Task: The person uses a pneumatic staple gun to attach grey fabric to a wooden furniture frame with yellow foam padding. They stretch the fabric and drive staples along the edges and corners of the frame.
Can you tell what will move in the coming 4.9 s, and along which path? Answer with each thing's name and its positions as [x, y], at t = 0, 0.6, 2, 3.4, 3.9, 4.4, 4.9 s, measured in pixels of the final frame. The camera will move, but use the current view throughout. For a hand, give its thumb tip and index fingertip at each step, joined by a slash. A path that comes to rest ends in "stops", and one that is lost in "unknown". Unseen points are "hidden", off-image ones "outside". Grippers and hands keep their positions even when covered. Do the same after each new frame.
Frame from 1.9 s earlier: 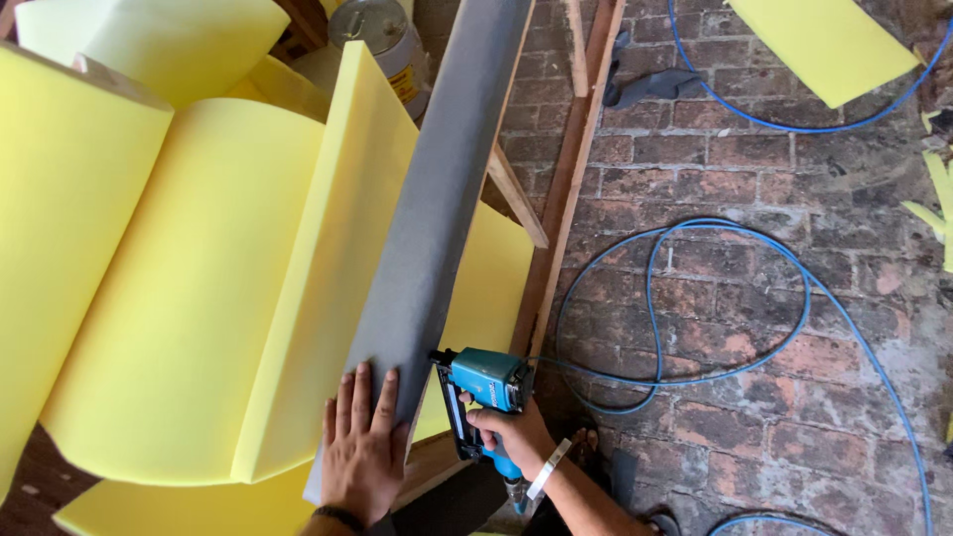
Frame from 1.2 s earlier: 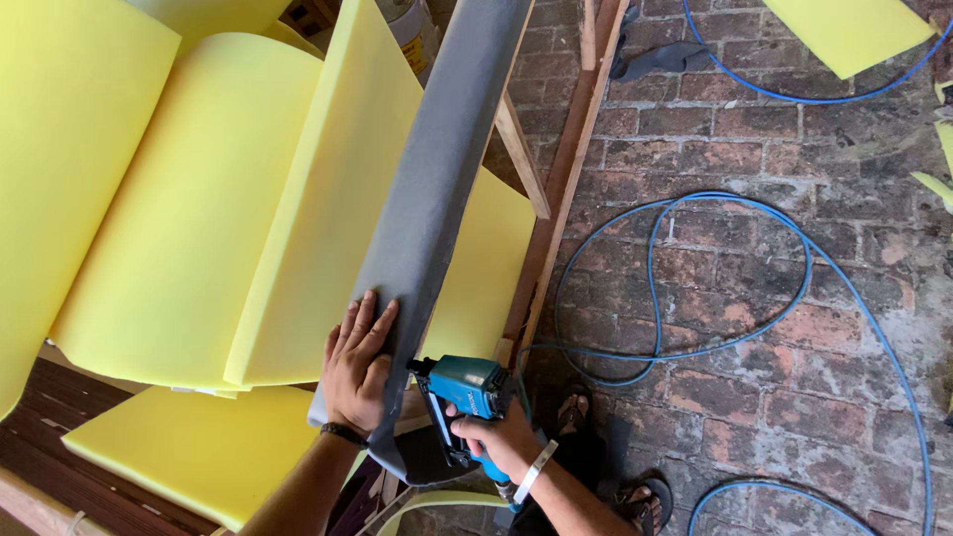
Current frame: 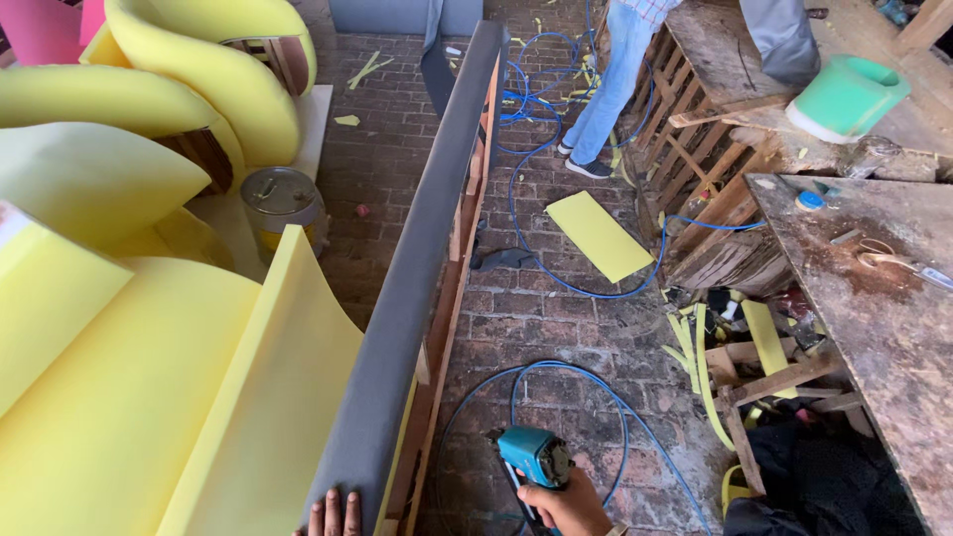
teal pneumatic staple gun: [533, 465] [576, 327] [552, 100] [502, 85] [509, 86] stops
long grey fabric strip: [427, 238] [427, 238] [427, 238] [476, 73] stops
left hand: [365, 482]/[358, 458] [427, 322]/[406, 284] [487, 91]/[474, 70] [492, 62]/[487, 68] stops
right hand: [524, 492]/[521, 480] [562, 334]/[571, 344] [542, 105]/[546, 107] [497, 90]/[500, 91] [508, 84]/[498, 88] [509, 85]/[499, 91] [508, 89]/[502, 95]

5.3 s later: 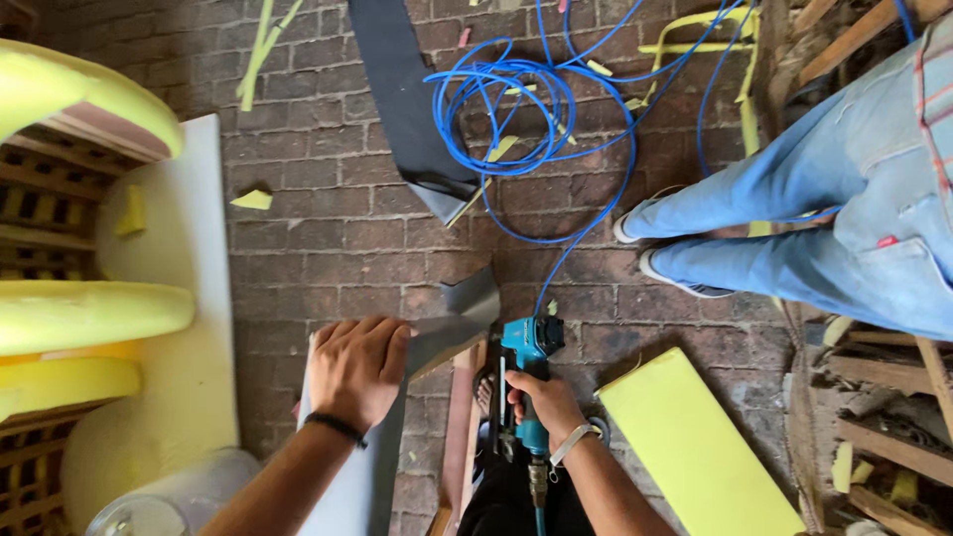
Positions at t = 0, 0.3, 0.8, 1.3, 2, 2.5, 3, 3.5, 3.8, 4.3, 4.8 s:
teal pneumatic staple gun: [529, 372] [549, 338] [518, 322] [506, 322] [509, 367] [480, 370] [471, 364] [468, 370] [466, 369] [435, 369] [407, 370]
long grey fabric strip: [372, 424] [399, 371] [443, 345] [470, 334] [462, 348] [428, 339] [412, 344] [420, 339] [401, 349] [367, 339] [297, 356]
left hand: [404, 332]/[407, 336] [414, 344]/[409, 351] [447, 330]/[436, 333] [475, 342]/[477, 343] [469, 360]/[484, 351] [414, 366]/[419, 346] [401, 347]/[390, 348] [404, 372]/[407, 343] [406, 361]/[396, 345] [356, 376]/[359, 357] [319, 322]/[336, 323]
right hand: [506, 373]/[509, 387] [525, 340]/[530, 351] [494, 320]/[503, 329] [487, 322]/[501, 322] [503, 369]/[498, 375] [474, 369]/[465, 372] [463, 360]/[459, 363] [462, 370]/[453, 374] [458, 370]/[446, 376] [428, 379]/[419, 385] [398, 383]/[386, 392]

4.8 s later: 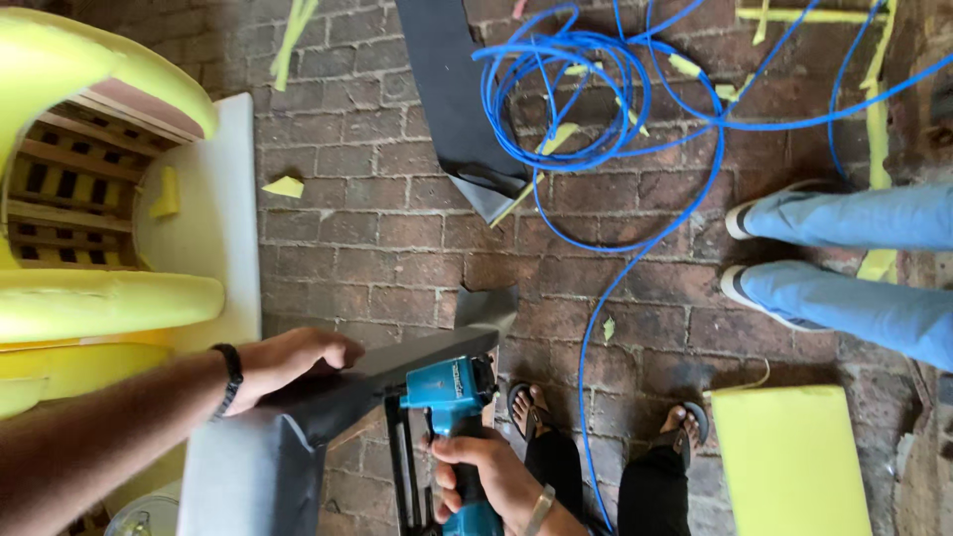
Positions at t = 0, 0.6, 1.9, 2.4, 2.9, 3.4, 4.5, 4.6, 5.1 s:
teal pneumatic staple gun: [448, 426] [460, 436] [443, 456] [472, 444] [562, 346] [577, 350] [492, 417] [475, 419] [451, 416]
long grey fabric strip: [305, 424] [242, 485] [242, 485] [242, 485] [242, 485] [242, 485] [242, 485] [272, 487] [280, 468]
left hand: [341, 358]/[363, 353] [318, 301]/[353, 293] [306, 301]/[338, 301] [301, 302]/[335, 301] [504, 397]/[473, 309] [535, 402]/[496, 338] [273, 358]/[287, 335] [265, 305]/[266, 311] [257, 322]/[276, 348]
right hand: [436, 446]/[421, 450] [453, 450]/[432, 447] [435, 475]/[413, 457] [463, 458]/[442, 441] [557, 358]/[522, 341] [580, 341]/[547, 344] [480, 440]/[465, 424] [459, 445]/[459, 435] [433, 445]/[429, 430]

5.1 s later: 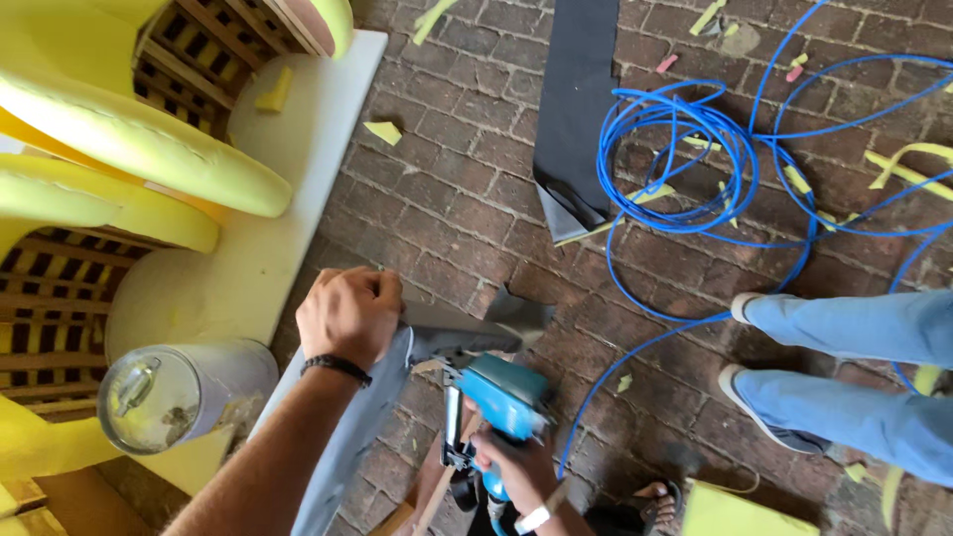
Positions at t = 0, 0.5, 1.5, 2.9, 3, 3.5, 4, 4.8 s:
teal pneumatic staple gun: [497, 417] [471, 408] [453, 394] [464, 384] [452, 381] [458, 374] [478, 369] [585, 382]
long grey fabric strip: [365, 402] [355, 397] [326, 376] [337, 366] [337, 366] [343, 366] [352, 362] outside
left hand: [391, 271]/[390, 298] [373, 267]/[373, 290] [337, 247]/[347, 280] [339, 245]/[348, 278] [339, 248]/[347, 279] [341, 246]/[347, 271] [362, 244]/[362, 271] [411, 246]/[414, 275]
right hand: [474, 435]/[472, 420] [458, 433]/[461, 431] [446, 415]/[451, 424] [452, 402]/[457, 384] [448, 402]/[455, 383] [446, 395]/[451, 380] [458, 391]/[461, 387] [556, 411]/[568, 410]

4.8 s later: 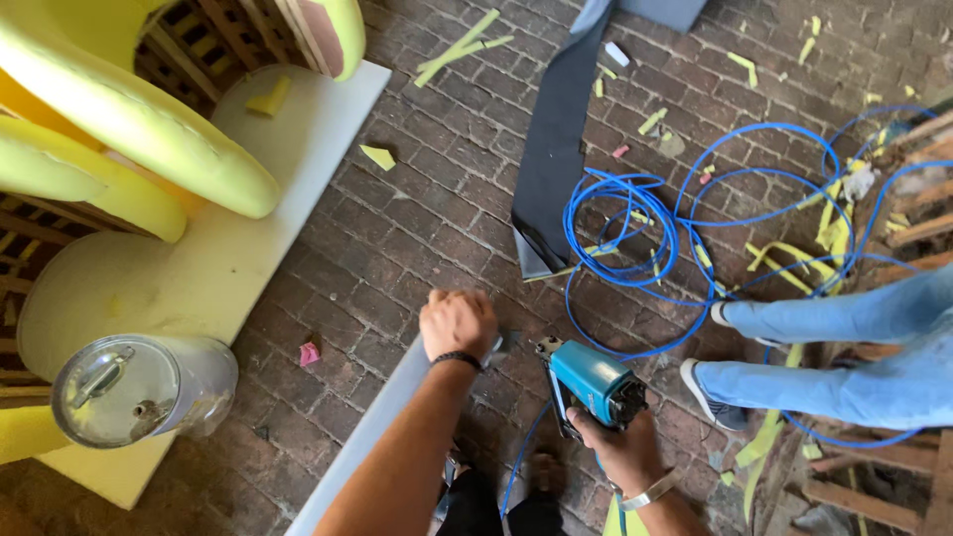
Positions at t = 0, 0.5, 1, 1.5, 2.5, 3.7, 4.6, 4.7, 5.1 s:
teal pneumatic staple gun: [593, 395] [494, 356] outside outside outside outside outside outside outside
long grey fabric strip: [387, 409] [387, 409] [387, 409] [387, 409] [387, 409] [387, 409] [387, 409] outside outside
left hand: [482, 289]/[472, 308] [372, 430]/[334, 394] outside outside outside outside outside outside outside
right hand: [573, 414]/[579, 413] [488, 390]/[502, 386] outside outside outside outside outside outside outside

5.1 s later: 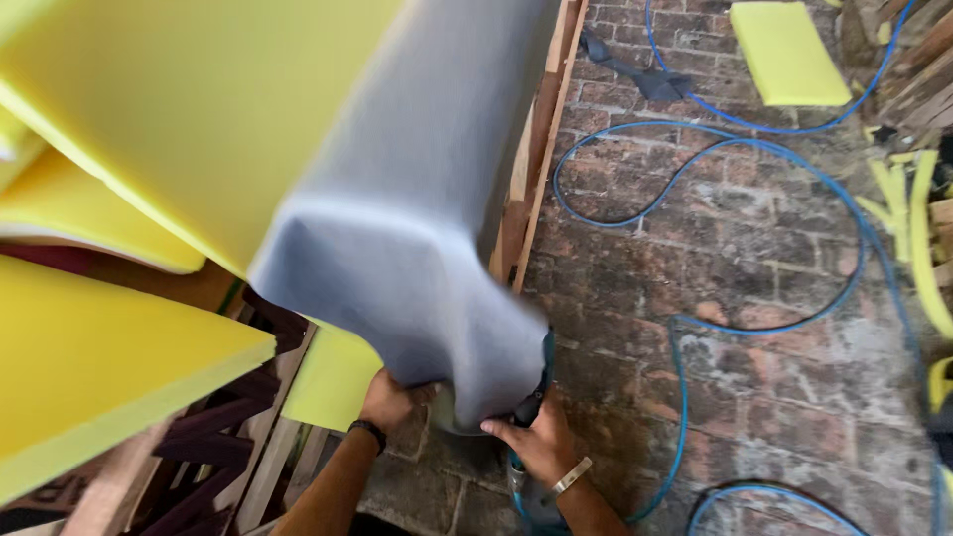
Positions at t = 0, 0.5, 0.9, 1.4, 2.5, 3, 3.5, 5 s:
teal pneumatic staple gun: [536, 395] [535, 418] [528, 417] [526, 407] [517, 377] [518, 383] [514, 448] hidden
long grey fabric strip: [417, 238] [401, 269] [436, 294] [380, 316] [391, 315] [391, 317] [383, 351] outside
left hand: [453, 376]/[430, 337] [440, 415]/[430, 401] [460, 432]/[447, 415] [453, 415]/[438, 405] [491, 441]/[472, 453] [500, 404]/[479, 428] [491, 403]/[477, 418] [363, 150]/[360, 94]
right hand: [466, 408]/[503, 346] [493, 426]/[522, 401] [490, 416]/[519, 386] [497, 419]/[525, 405] [491, 398]/[510, 378] [505, 403]/[521, 390] [506, 453]/[495, 444] [392, 213]/[404, 159]

